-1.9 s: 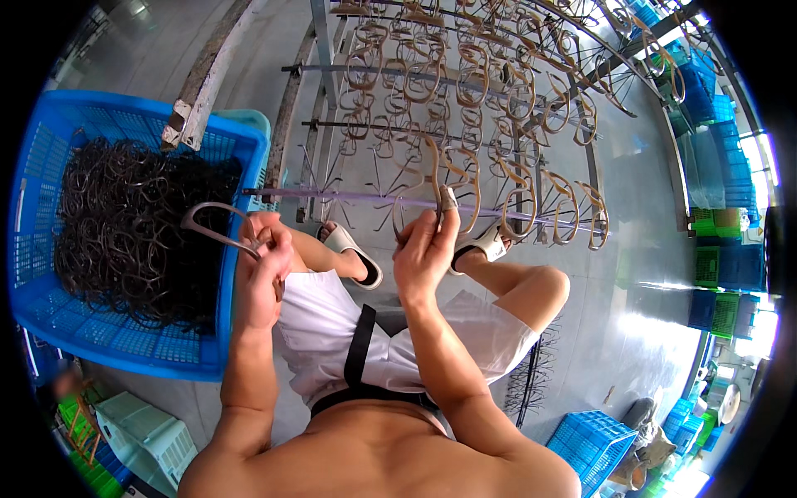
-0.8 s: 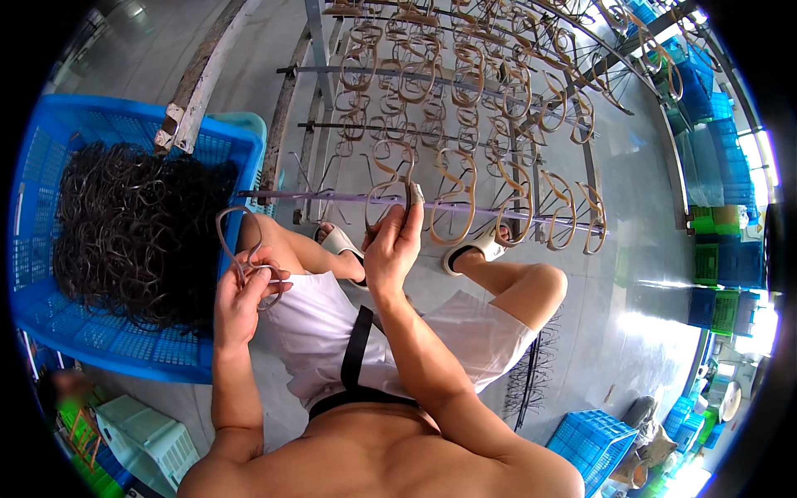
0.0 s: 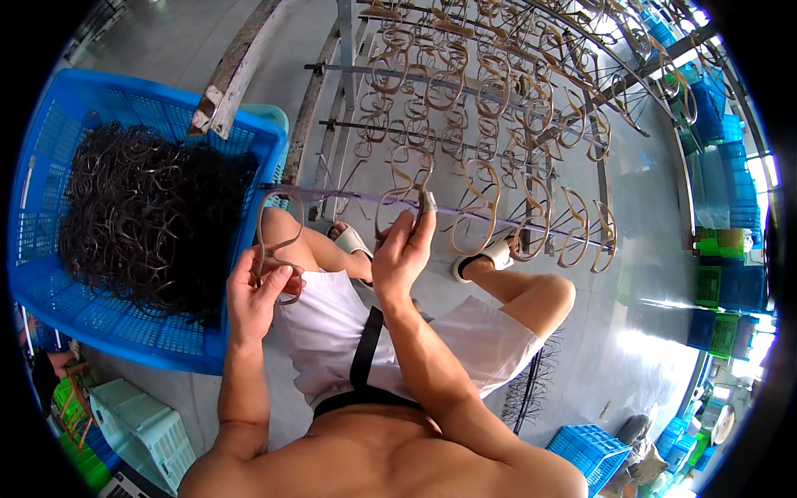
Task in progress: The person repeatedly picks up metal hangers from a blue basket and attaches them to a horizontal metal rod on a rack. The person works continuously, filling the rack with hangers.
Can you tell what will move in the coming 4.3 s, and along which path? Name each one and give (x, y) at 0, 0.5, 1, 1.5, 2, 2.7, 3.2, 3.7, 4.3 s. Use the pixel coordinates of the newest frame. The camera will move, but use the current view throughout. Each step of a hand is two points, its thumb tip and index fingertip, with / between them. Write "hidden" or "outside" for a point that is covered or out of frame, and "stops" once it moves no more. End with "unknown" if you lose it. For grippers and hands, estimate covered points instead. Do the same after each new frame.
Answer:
brown eyeglass frame: (280, 245) (286, 247) (293, 251) (272, 287) (359, 206) (361, 182) (343, 186) (333, 184) (350, 195)
left hand: (282, 267)/(277, 248) (289, 268)/(286, 251) (293, 265)/(291, 249) (270, 277)/(281, 272) (218, 207)/(218, 204) (231, 216)/(218, 208) (222, 208)/(224, 211) (238, 207)/(228, 200) (227, 220)/(232, 210)
right hand: (406, 216)/(420, 197) (407, 216)/(419, 197) (390, 214)/(407, 194) (400, 232)/(433, 208) (368, 227)/(372, 205) (362, 192)/(374, 177) (344, 204)/(352, 188) (333, 211)/(346, 187) (342, 229)/(353, 222)

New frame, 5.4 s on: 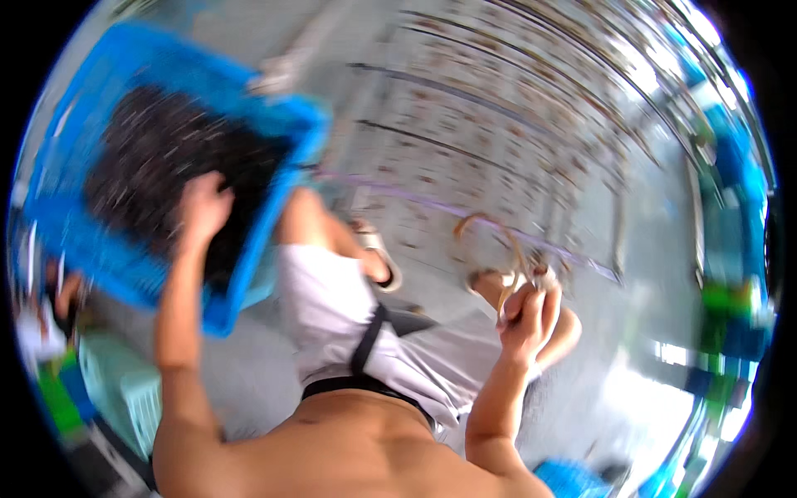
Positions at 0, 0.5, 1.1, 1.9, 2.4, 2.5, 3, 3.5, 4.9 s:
brown eyeglass frame: (496, 259) (618, 274) (611, 266) (602, 263) (611, 266) stops
brown eyeglass frame: hidden hidden hidden hidden hidden hidden (330, 252) (502, 245) (572, 251)
brown eyeglass frame: hidden hidden hidden hidden hidden hidden (317, 263) (430, 306) (453, 287)
brown eyeglass frame: hidden hidden hidden hidden hidden hidden (312, 268) (428, 311) (450, 292)
brown eyeglass frame: hidden hidden hidden hidden hidden hidden (302, 280) (421, 335) (444, 316)
left hand: (229, 200)/(226, 185) (173, 194)/(165, 170) (198, 182)/(197, 183) (207, 174)/(214, 179) (172, 175)/(183, 170) (170, 180)/(186, 170) (276, 271)/(303, 247) (417, 321)/(421, 286) (451, 301)/(446, 280)
right hand: (536, 293)/(529, 275) (621, 295)/(618, 288) (614, 287)/(611, 280) (609, 276)/(607, 266) (618, 281)/(622, 283) (589, 267)/(598, 264) (379, 241)/(397, 194) (505, 274)/(491, 268) (573, 269)/(576, 257)

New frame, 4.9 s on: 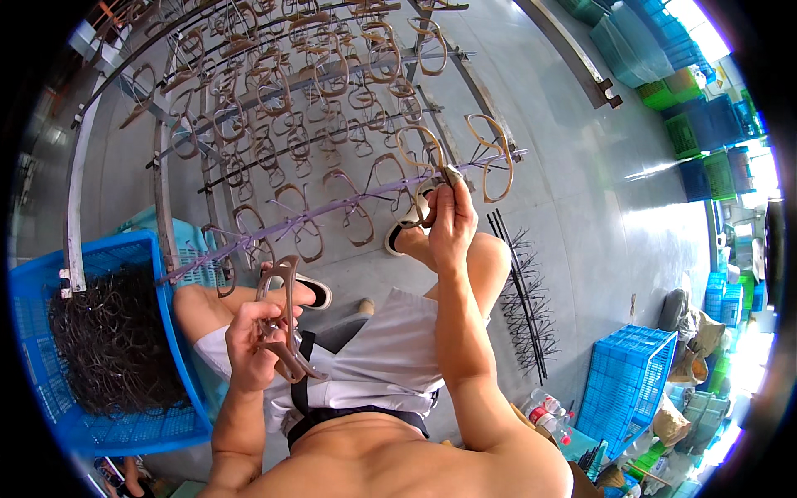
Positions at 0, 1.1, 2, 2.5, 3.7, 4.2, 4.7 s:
brown eyeglass frame: (281, 317) (283, 311) (341, 357) (426, 254) (368, 187) (375, 186) (375, 186)
brown eyeglass frame: (281, 324) (279, 318) (302, 380) (254, 311) (265, 295) (269, 280) (326, 207)
brown eyeglass frame: (289, 349) (285, 342) (299, 388) (251, 326) (268, 325) (263, 311) (258, 319)
left hand: (280, 335)/(276, 312) (274, 322)/(273, 288) (314, 353)/(324, 354) (245, 302)/(250, 289) (260, 313)/(276, 294) (258, 307)/(267, 286) (234, 306)/(258, 300)
right hand: (445, 188)/(442, 173) (314, 328)/(285, 315) (350, 333)/(345, 336) (426, 238)/(417, 240) (381, 208)/(385, 188) (305, 322)/(301, 292) (343, 224)/(339, 228)

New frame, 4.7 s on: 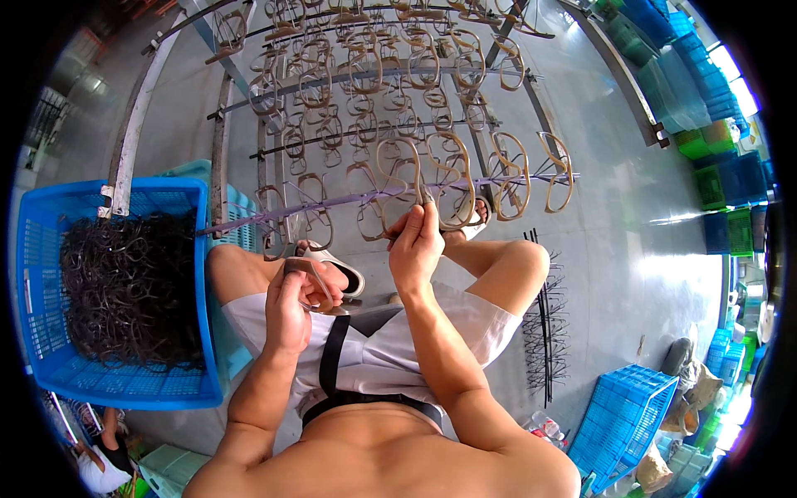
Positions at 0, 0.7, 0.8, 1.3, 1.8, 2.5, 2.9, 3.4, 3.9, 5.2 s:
brown eyeglass frame: (401, 189) (388, 187) (383, 187) (389, 190) (383, 190) stops
brown eyeglass frame: (314, 285) (313, 285) (311, 286) (300, 275) (309, 277) (304, 274) (273, 272) (254, 285) (383, 202) (311, 202)
left hand: (292, 267)/(318, 266) (287, 268)/(314, 272) (285, 268)/(313, 272) (279, 262)/(306, 264) (290, 258)/(315, 257) (272, 247)/(302, 244) (250, 268)/(237, 235) (237, 275)/(264, 266) (208, 339)/(196, 328) (143, 307)/(144, 304)
right hand: (414, 209)/(407, 212) (402, 205)/(403, 187) (396, 208)/(397, 190) (395, 208)/(399, 190) (390, 205)/(397, 185) (366, 270)/(376, 233) (330, 288)/(309, 274) (288, 302)/(293, 290) (390, 226)/(396, 204) (323, 222)/(325, 202)

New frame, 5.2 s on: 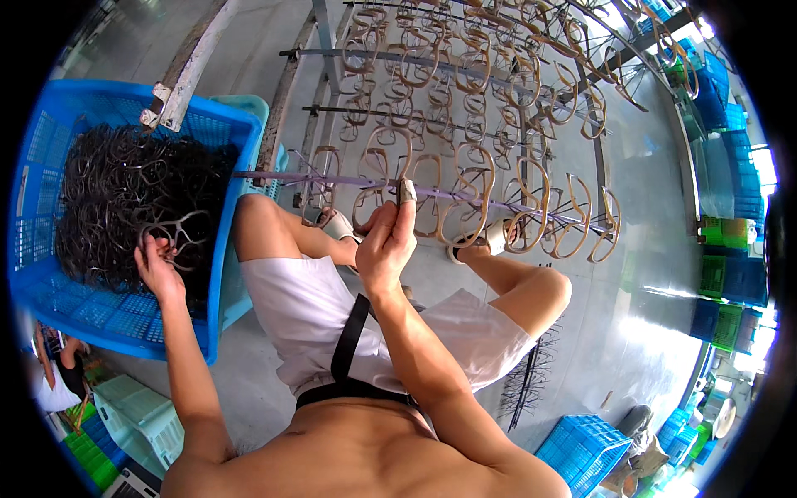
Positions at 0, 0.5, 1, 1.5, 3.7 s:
brown eyeglass frame: (387, 181) (384, 182) (403, 186) (403, 186) hidden
brown eyeglass frame: (177, 237) (179, 227) (266, 254) (342, 181) hidden
brown eyeglass frame: (169, 245) (169, 242) (245, 276) (214, 245) (264, 172)
left hand: (147, 237)/(148, 233) (141, 230)/(144, 227) (197, 232)/(213, 219) (169, 233)/(194, 208) (275, 162)/(272, 157)
right hand: (391, 205)/(397, 185) (385, 204)/(396, 185) (367, 243)/(390, 211) (350, 206)/(355, 191) (589, 233)/(604, 218)

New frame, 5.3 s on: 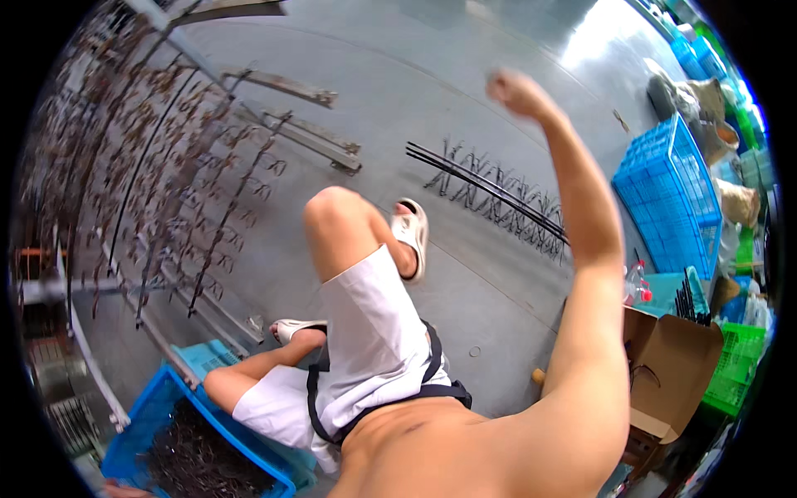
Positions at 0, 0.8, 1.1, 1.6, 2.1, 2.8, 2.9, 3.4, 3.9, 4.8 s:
brown eyeglass frame: hidden hidden hidden (369, 140) (331, 147) hidden hidden hidden (207, 427) (223, 359)
black rod with wire hooks: (496, 193) (490, 192) (489, 192) (500, 166) (509, 134) (217, 250) (213, 265) (237, 270) (211, 314) (211, 314)
right hand: (486, 88)/(489, 83) (575, 256)/(570, 262) (583, 258)/(579, 262) (621, 221)/(618, 224) (679, 157)/(676, 157) (305, 111)/(303, 119) (306, 109)/(305, 115) (335, 100)/(334, 103) (344, 112)/(347, 121) (228, 376)/(231, 380)

